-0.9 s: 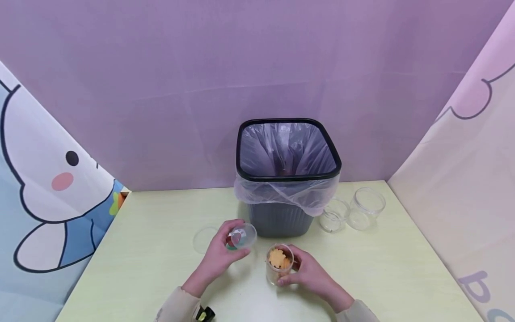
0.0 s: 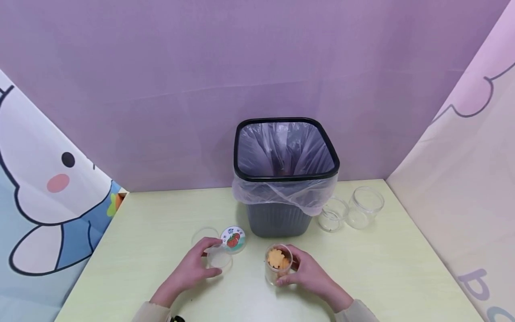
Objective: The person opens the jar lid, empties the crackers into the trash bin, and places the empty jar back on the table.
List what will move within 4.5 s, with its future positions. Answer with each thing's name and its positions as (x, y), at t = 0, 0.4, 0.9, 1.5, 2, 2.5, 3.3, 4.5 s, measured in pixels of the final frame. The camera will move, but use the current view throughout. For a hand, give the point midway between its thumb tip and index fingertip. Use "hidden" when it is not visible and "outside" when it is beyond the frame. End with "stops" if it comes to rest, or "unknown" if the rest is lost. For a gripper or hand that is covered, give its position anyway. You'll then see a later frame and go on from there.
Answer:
left hand: (220, 257) (218, 262) (217, 263) (219, 248) (223, 230) (225, 203) (237, 171) (242, 158)

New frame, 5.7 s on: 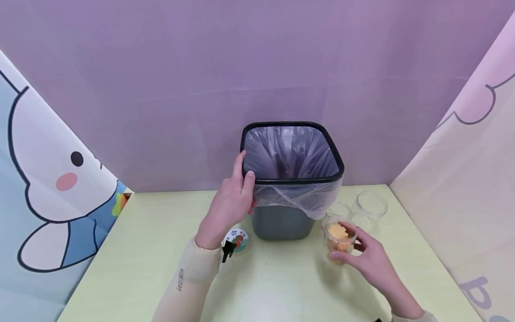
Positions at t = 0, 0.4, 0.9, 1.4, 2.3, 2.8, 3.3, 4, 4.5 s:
clear plastic jar: (339, 241) (362, 225) (378, 198) (382, 176) (356, 145) (350, 137) (348, 135) (343, 138) (341, 137)
orange crackers: (339, 237) (362, 222) (378, 198) (382, 178) (360, 146) (356, 137) (347, 137) (338, 140) (317, 162)
right hand: (334, 237) (358, 220) (374, 196) (376, 176) (354, 146) (351, 135) (348, 133) (344, 129) (343, 123)

